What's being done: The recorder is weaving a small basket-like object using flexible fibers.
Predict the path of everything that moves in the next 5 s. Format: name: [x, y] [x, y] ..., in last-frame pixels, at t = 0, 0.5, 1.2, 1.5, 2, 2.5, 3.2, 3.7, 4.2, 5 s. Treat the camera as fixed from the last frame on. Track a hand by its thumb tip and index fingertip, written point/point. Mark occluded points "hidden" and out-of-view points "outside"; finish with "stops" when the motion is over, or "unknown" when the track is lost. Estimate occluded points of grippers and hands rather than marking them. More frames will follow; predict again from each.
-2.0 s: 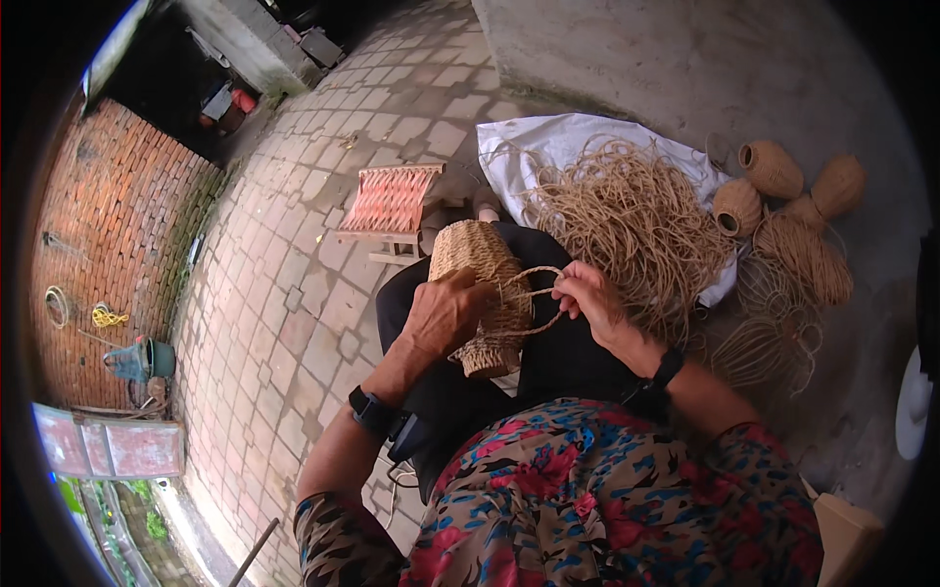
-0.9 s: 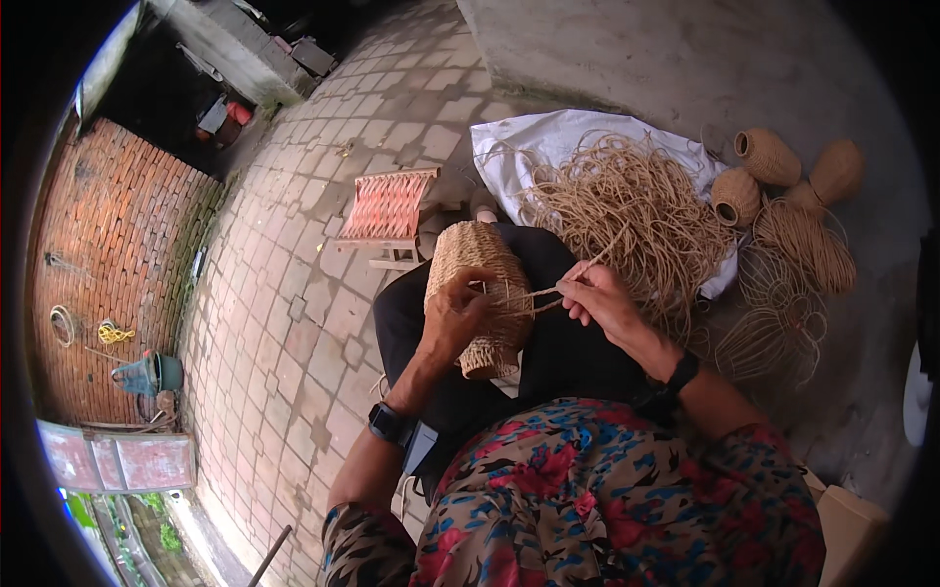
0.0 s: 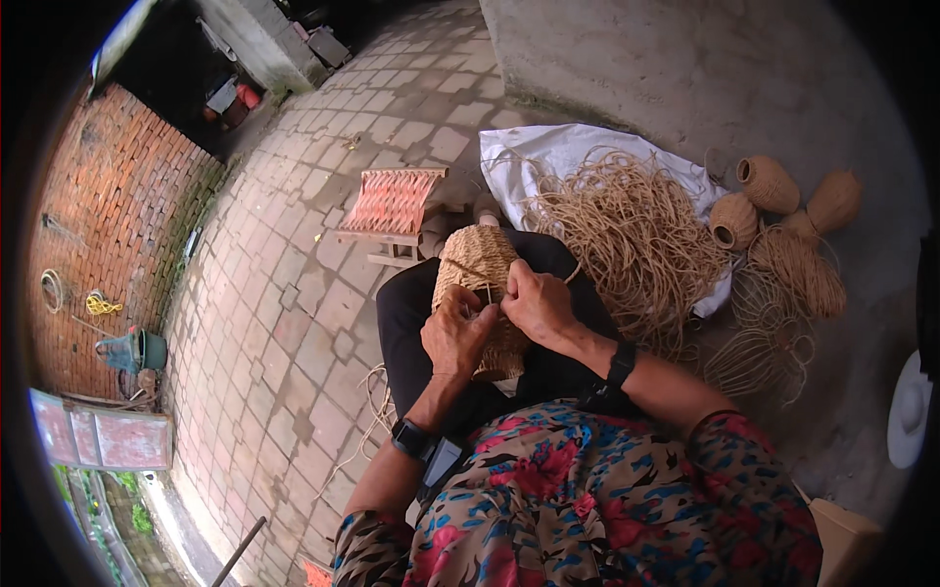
short twisted fiber strand: [502, 293] [513, 297] [520, 272] [485, 372] [548, 240] [479, 293] [525, 284] [541, 286] [510, 264] [515, 285]
left hand: [494, 308]/[473, 309] [462, 307]/[460, 302] [497, 294]/[506, 283] [477, 272]/[479, 259] [456, 290]/[459, 281] [470, 306]/[473, 298] [471, 329]/[467, 321] [484, 312]/[481, 306] [497, 306]/[484, 296] [488, 315]/[478, 300]
right hand: [508, 295]/[514, 287] [514, 294]/[522, 281] [526, 276]/[534, 282] [513, 355]/[509, 353] [686, 225]/[688, 213] [477, 277]/[484, 286] [525, 270]/[532, 283] [548, 278]/[552, 286] [502, 270]/[507, 271] [531, 285]/[536, 272]

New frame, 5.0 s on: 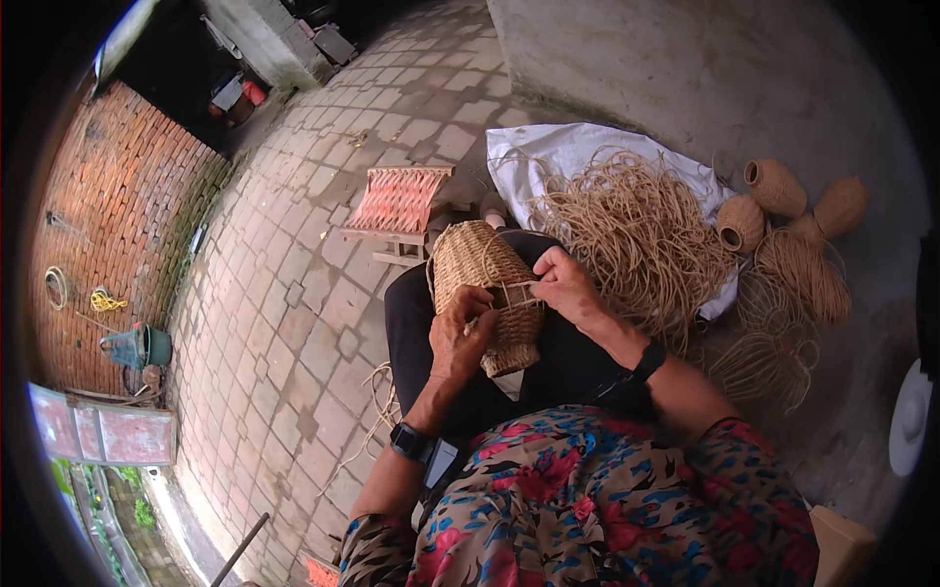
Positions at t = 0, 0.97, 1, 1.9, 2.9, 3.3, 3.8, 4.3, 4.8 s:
short twisted fiber strand: [521, 286] [546, 277] [545, 277] [504, 312] [583, 304] [522, 294] [557, 284] [577, 278] [527, 267]
left hand: [493, 316]/[484, 301] [511, 309]/[512, 287] [512, 308]/[512, 286] [469, 316]/[459, 304] [487, 310]/[494, 289] [487, 310]/[483, 289] [470, 315]/[468, 300] [506, 310]/[518, 289] [495, 306]/[489, 284]
right hand: [537, 286]/[542, 273] [547, 270]/[546, 267] [544, 271]/[545, 270] [511, 289]/[520, 296] [622, 255]/[621, 257] [519, 288]/[529, 286] [590, 274]/[590, 267] [617, 274]/[617, 277] [521, 287]/[535, 279]

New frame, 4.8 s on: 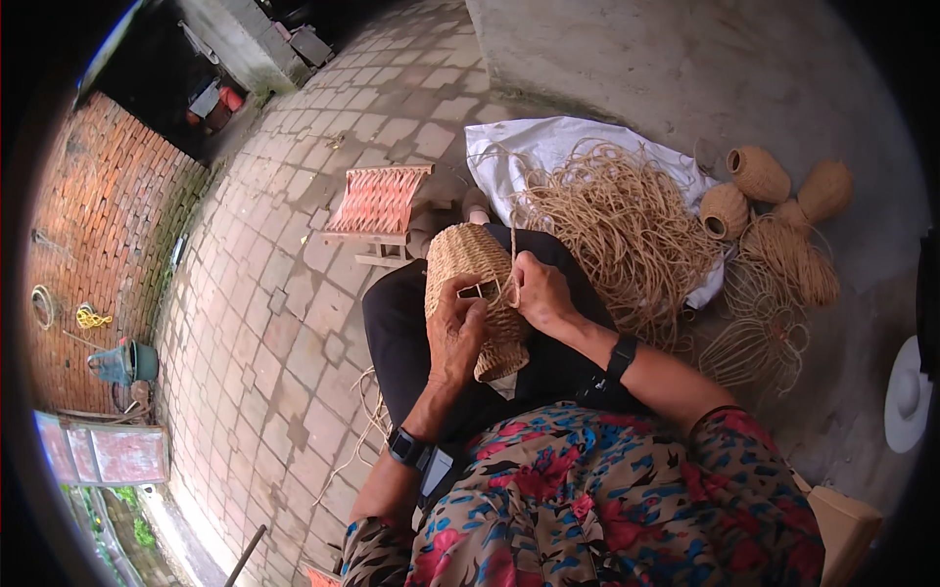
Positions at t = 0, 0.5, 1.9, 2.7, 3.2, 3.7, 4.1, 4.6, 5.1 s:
short twisted fiber strand: [513, 264] [501, 260] [539, 284] [474, 251] [421, 291] [561, 288] [537, 278] [492, 265] [557, 289]
left hand: [483, 305]/[476, 282] [476, 307]/[468, 291] [474, 291]/[481, 283] [453, 306]/[447, 300] [458, 309]/[452, 301] [459, 301]/[453, 287] [498, 297]/[498, 282] [468, 303]/[457, 295] [468, 300]/[465, 283]
right hand: [508, 285]/[521, 276] [505, 286]/[514, 277] [546, 276]/[543, 285] [507, 293]/[516, 281] [513, 282]/[525, 273] [578, 277]/[580, 290] [529, 280]/[538, 282] [502, 286]/[514, 289] [570, 278]/[572, 289]

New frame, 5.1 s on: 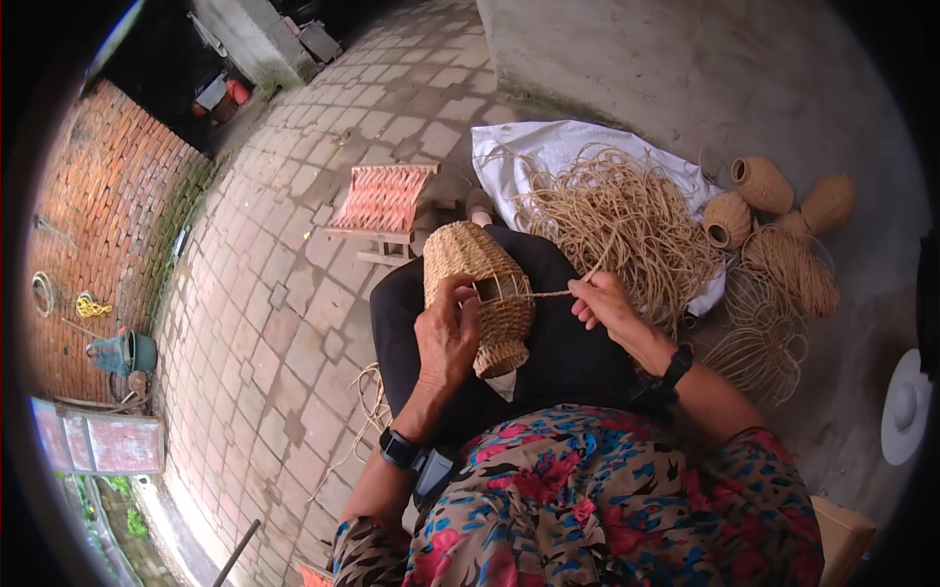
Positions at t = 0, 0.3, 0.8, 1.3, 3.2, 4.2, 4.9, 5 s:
short twisted fiber strand: [558, 292] [543, 288] [520, 267] [526, 275] [522, 295] [513, 297] [501, 293] [514, 279]
left hand: [469, 301]/[467, 284] [500, 295]/[502, 274] [503, 307]/[490, 291] [447, 308]/[436, 297] [505, 293]/[503, 281] [470, 298]/[467, 284] [471, 303]/[472, 278] [466, 306]/[464, 282]
right hand: [572, 282]/[573, 293] [541, 272]/[547, 282] [521, 296]/[530, 303] [537, 279]/[541, 288] [526, 292]/[528, 289] [518, 294]/[524, 277] [521, 292]/[527, 287] [553, 253]/[559, 256]

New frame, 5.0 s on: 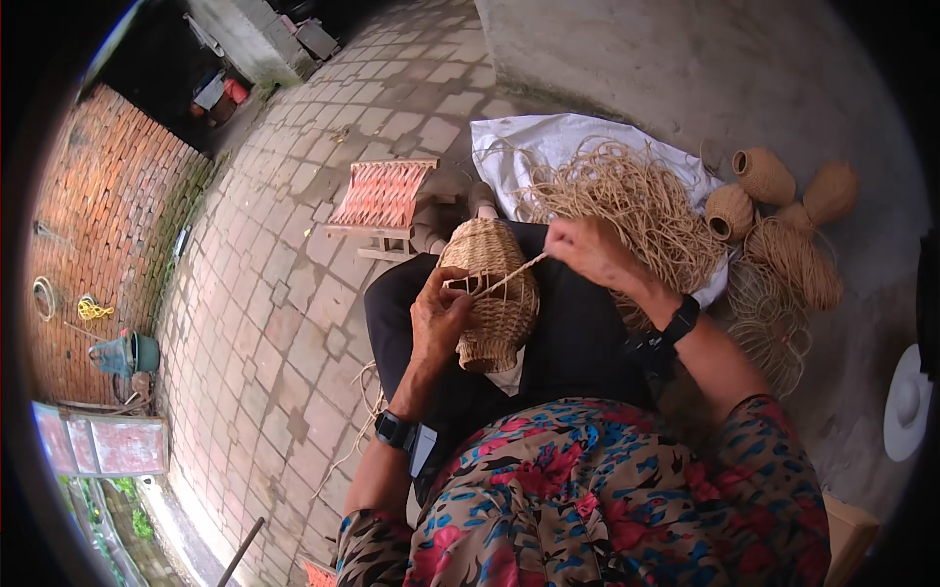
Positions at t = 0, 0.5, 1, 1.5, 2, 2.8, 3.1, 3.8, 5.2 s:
partly woven vase-shaped basket: [491, 293] [483, 297] [478, 297] [476, 295] [480, 297] [470, 292] [480, 293] [478, 298] [465, 292]
short twisted fiber strand: [514, 273] [511, 287] [477, 297] [479, 286] [503, 295] [524, 302] [501, 290] [465, 293] [488, 318]
left hand: [467, 301]/[464, 277] [476, 307]/[463, 291] [476, 309]/[461, 294] [471, 299]/[467, 298] [445, 305]/[437, 283] [504, 305]/[503, 301] [482, 298]/[479, 299] [477, 309]/[469, 277] [490, 311]/[487, 313]
right hand: [553, 247]/[559, 249] [522, 267]/[522, 278] [485, 288]/[483, 284] [494, 288]/[486, 266] [514, 282]/[503, 264] [538, 297]/[549, 293] [521, 284]/[532, 279] [485, 296]/[486, 293] [520, 307]/[521, 302]

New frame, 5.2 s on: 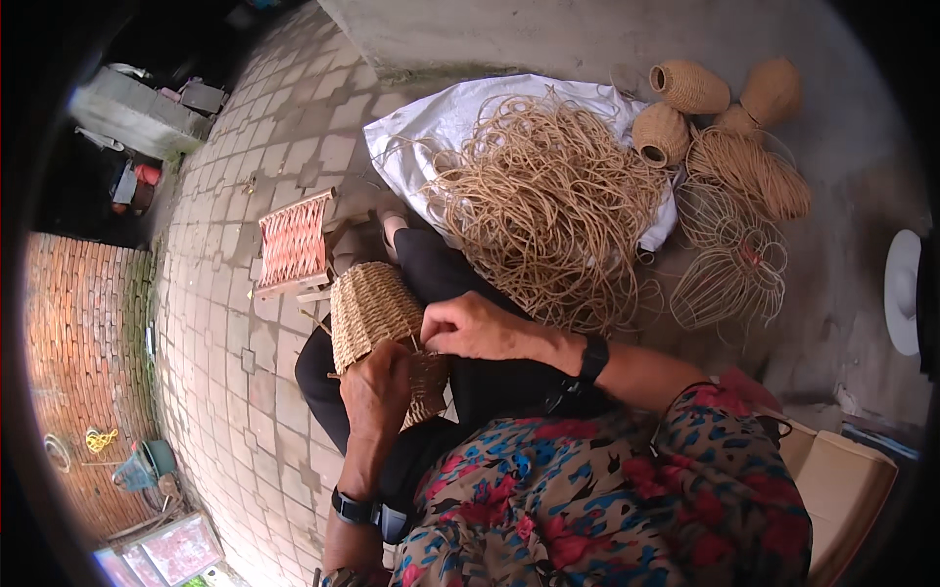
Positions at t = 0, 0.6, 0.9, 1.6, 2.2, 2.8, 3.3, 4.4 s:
short twisted fiber strand: [417, 349] [332, 384] [338, 382] [339, 368] [339, 368] [339, 368] hidden hidden
long twisted fiber strand: hidden hidden [536, 221] [330, 279] [386, 351] [385, 324] [411, 357] [438, 330]
left hand: [404, 356]/[403, 356] [376, 369]/[376, 365] [381, 366]/[383, 363] [199, 421]/[203, 421] [193, 458]/[199, 450] [263, 389]/[277, 381] [350, 366]/[354, 365] [346, 369]/[342, 362]
right hand: [434, 340]/[436, 331] [530, 256]/[528, 252] [525, 218]/[523, 215] [557, 106]/[556, 92] [602, 79]/[568, 44] [536, 240]/[543, 243] [439, 311]/[431, 292] [466, 325]/[470, 322]

